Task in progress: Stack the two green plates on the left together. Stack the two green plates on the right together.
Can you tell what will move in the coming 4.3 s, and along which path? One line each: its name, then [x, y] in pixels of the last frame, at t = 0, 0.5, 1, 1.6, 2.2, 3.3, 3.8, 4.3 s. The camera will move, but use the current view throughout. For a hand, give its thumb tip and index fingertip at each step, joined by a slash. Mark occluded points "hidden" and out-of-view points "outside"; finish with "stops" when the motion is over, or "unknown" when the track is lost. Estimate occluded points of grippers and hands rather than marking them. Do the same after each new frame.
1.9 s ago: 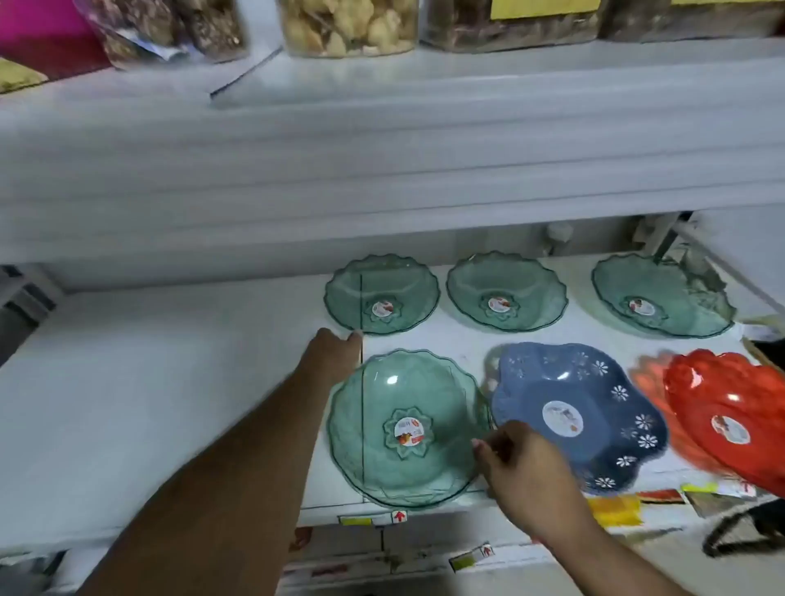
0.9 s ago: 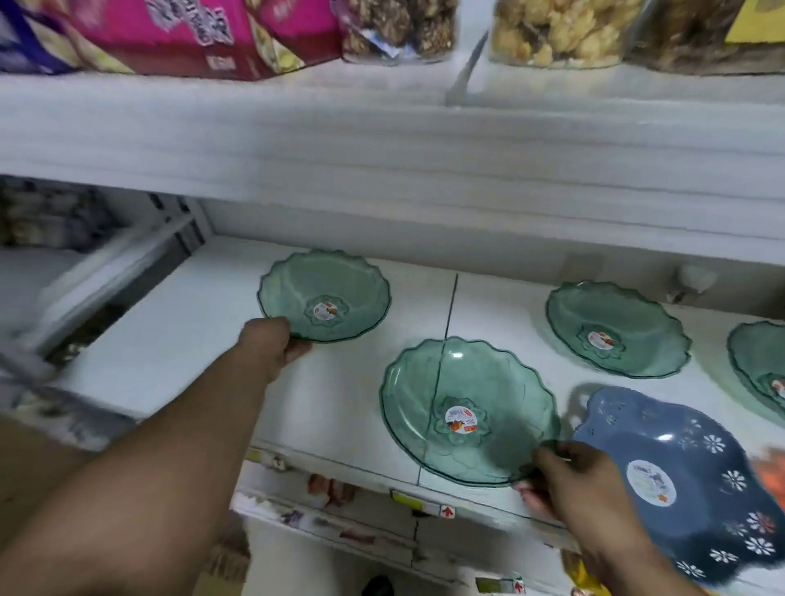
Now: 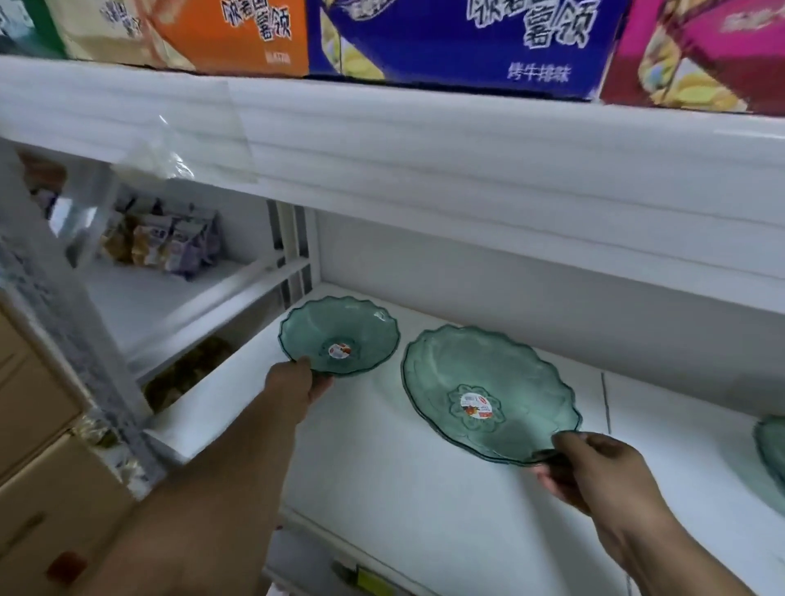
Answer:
green translucent scalloped plate: [340, 335] [331, 316] [341, 319] stops
green translucent scalloped plate: [489, 394] [414, 348] [346, 313] stops
green translucent scalloped plate: [773, 449] [773, 449] [773, 449] [773, 449] [773, 449] [773, 449] [777, 468] [762, 469]
left hand: [311, 361]/[315, 359] [301, 335]/[308, 350] [287, 374]/[285, 367] [341, 392]/[327, 375] [633, 559]/[570, 473] outside outside outside
right hand: [557, 444]/[546, 450] [467, 383]/[455, 389] [376, 332]/[373, 328] [400, 355]/[409, 366] outside/[710, 509] outside outside outside

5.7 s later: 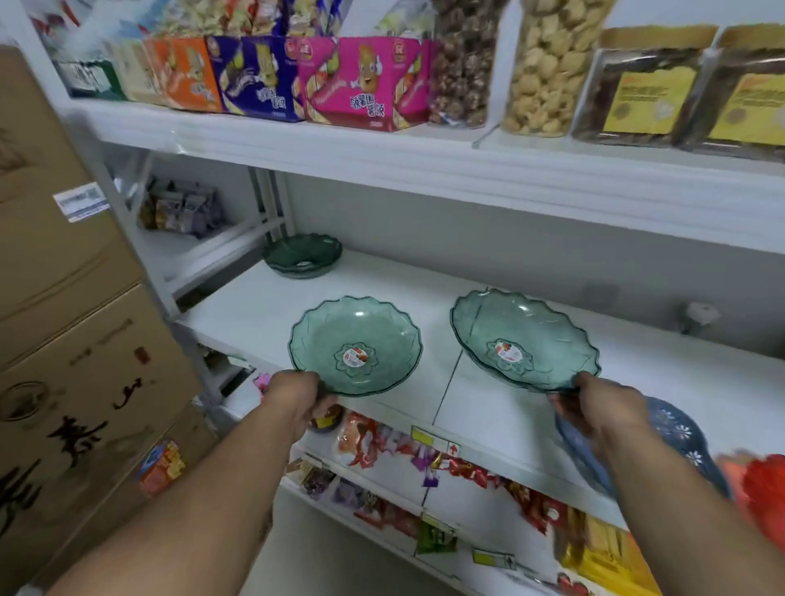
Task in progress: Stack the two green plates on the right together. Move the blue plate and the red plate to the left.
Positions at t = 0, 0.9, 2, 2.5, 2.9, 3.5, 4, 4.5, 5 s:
green translucent scalloped plate: [356, 345] [370, 293] [386, 276] stops
green translucent scalloped plate: [525, 340] [467, 283] [397, 263] [388, 271] stops
blue flower-patterned plate: [650, 452] [650, 452] [650, 452] [650, 452] [650, 452] [650, 452] [650, 452] [650, 452] [619, 442]
red scalloped plate: [767, 498] [767, 498] [767, 498] [767, 498] [767, 498] [767, 498] [767, 498] [767, 498] outside
left hand: [317, 382]/[326, 377] [342, 307]/[345, 307] [340, 292]/[336, 288] [342, 290]/[341, 288] [367, 305]/[359, 288] [474, 385]/[465, 352] [621, 520]/[595, 459] outside/[695, 534] [629, 485]/[614, 495]
right hand: [575, 381]/[569, 384] [493, 306]/[486, 308] [413, 275]/[412, 277] [405, 278]/[406, 290] [412, 307]/[430, 293] [519, 401]/[547, 372] [733, 569]/[759, 519] outside outside

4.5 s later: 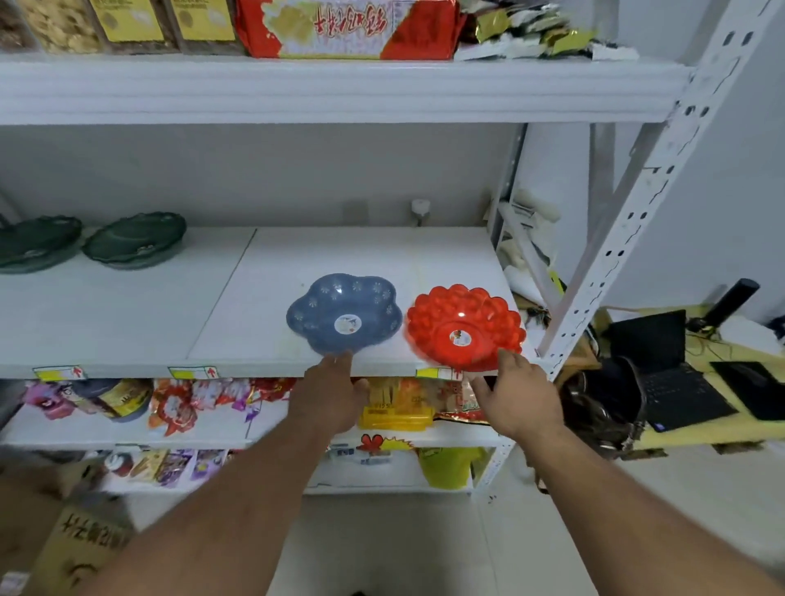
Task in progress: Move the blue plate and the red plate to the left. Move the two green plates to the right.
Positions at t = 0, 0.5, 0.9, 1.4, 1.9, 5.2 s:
blue flower-patterned plate: [345, 315] [344, 318] [312, 315] [149, 364] outside outside
red scalloped plate: [465, 328] [464, 328] [457, 320] [336, 329] [172, 339] [107, 316]
left hand: [365, 378]/[349, 352] [328, 340]/[329, 353] [294, 355]/[300, 354] [118, 431]/[134, 418] outside outside
right hand: [474, 375]/[499, 361] [488, 353]/[483, 367] [480, 354]/[474, 357] [363, 362]/[356, 368] [176, 369]/[172, 380] [135, 250]/[138, 250]

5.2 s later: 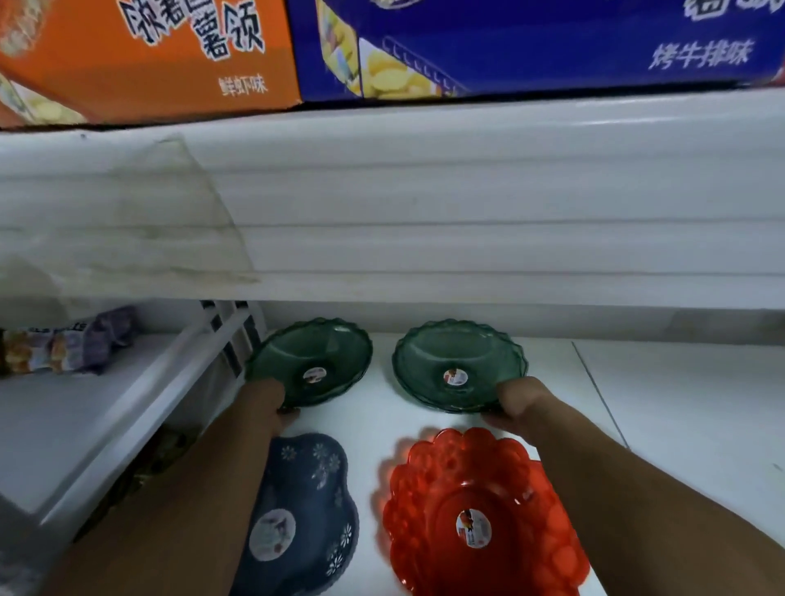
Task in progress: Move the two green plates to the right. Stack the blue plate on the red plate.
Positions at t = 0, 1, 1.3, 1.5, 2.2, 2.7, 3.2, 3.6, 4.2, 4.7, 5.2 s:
green translucent scalloped plate: [309, 365] [424, 394] [509, 392] [573, 396] outside outside outside outside outside stops
green translucent scalloped plate: [309, 360] [425, 387] [510, 385] [574, 391] outside outside outside outside outside stops
green translucent scalloped plate: [459, 369] [631, 399] [750, 427] outside outside outside outside outside outside outside outside
green translucent scalloped plate: [459, 364] [632, 392] [752, 420] outside outside outside outside outside outside outside outside
left hand: [286, 385]/[281, 383] [400, 439]/[388, 434] [476, 436]/[470, 432] [541, 441]/[531, 433] outside outside outside outside outside outside outside
right hand: [493, 394]/[488, 391] [743, 459]/[729, 463] outside outside outside outside outside outside outside outside outside

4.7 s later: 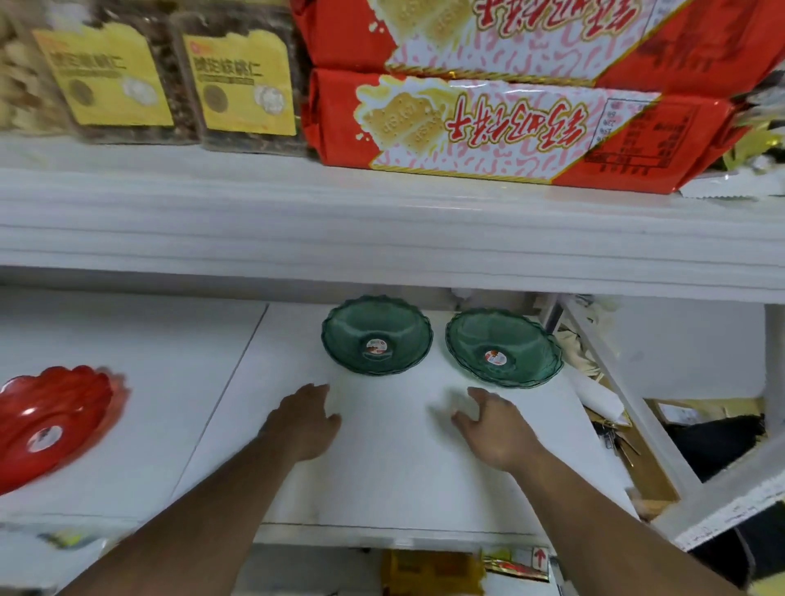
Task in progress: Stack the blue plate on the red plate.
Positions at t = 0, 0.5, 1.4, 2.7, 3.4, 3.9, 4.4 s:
blue flower-patterned plate: outside outside outside outside [37, 426] [37, 434] [58, 423]
red scalloped plate: [49, 424] [49, 424] [49, 424] [49, 435] [21, 490] [52, 446] [72, 436]
left hand: [340, 411]/[323, 380] [215, 574]/[188, 525] outside outside outside outside outside
right hand: [455, 409]/[472, 388] [318, 552]/[329, 477] outside [56, 450]/[31, 471] [82, 430]/[50, 456] [63, 439]/[49, 450] [79, 444]/[60, 451]

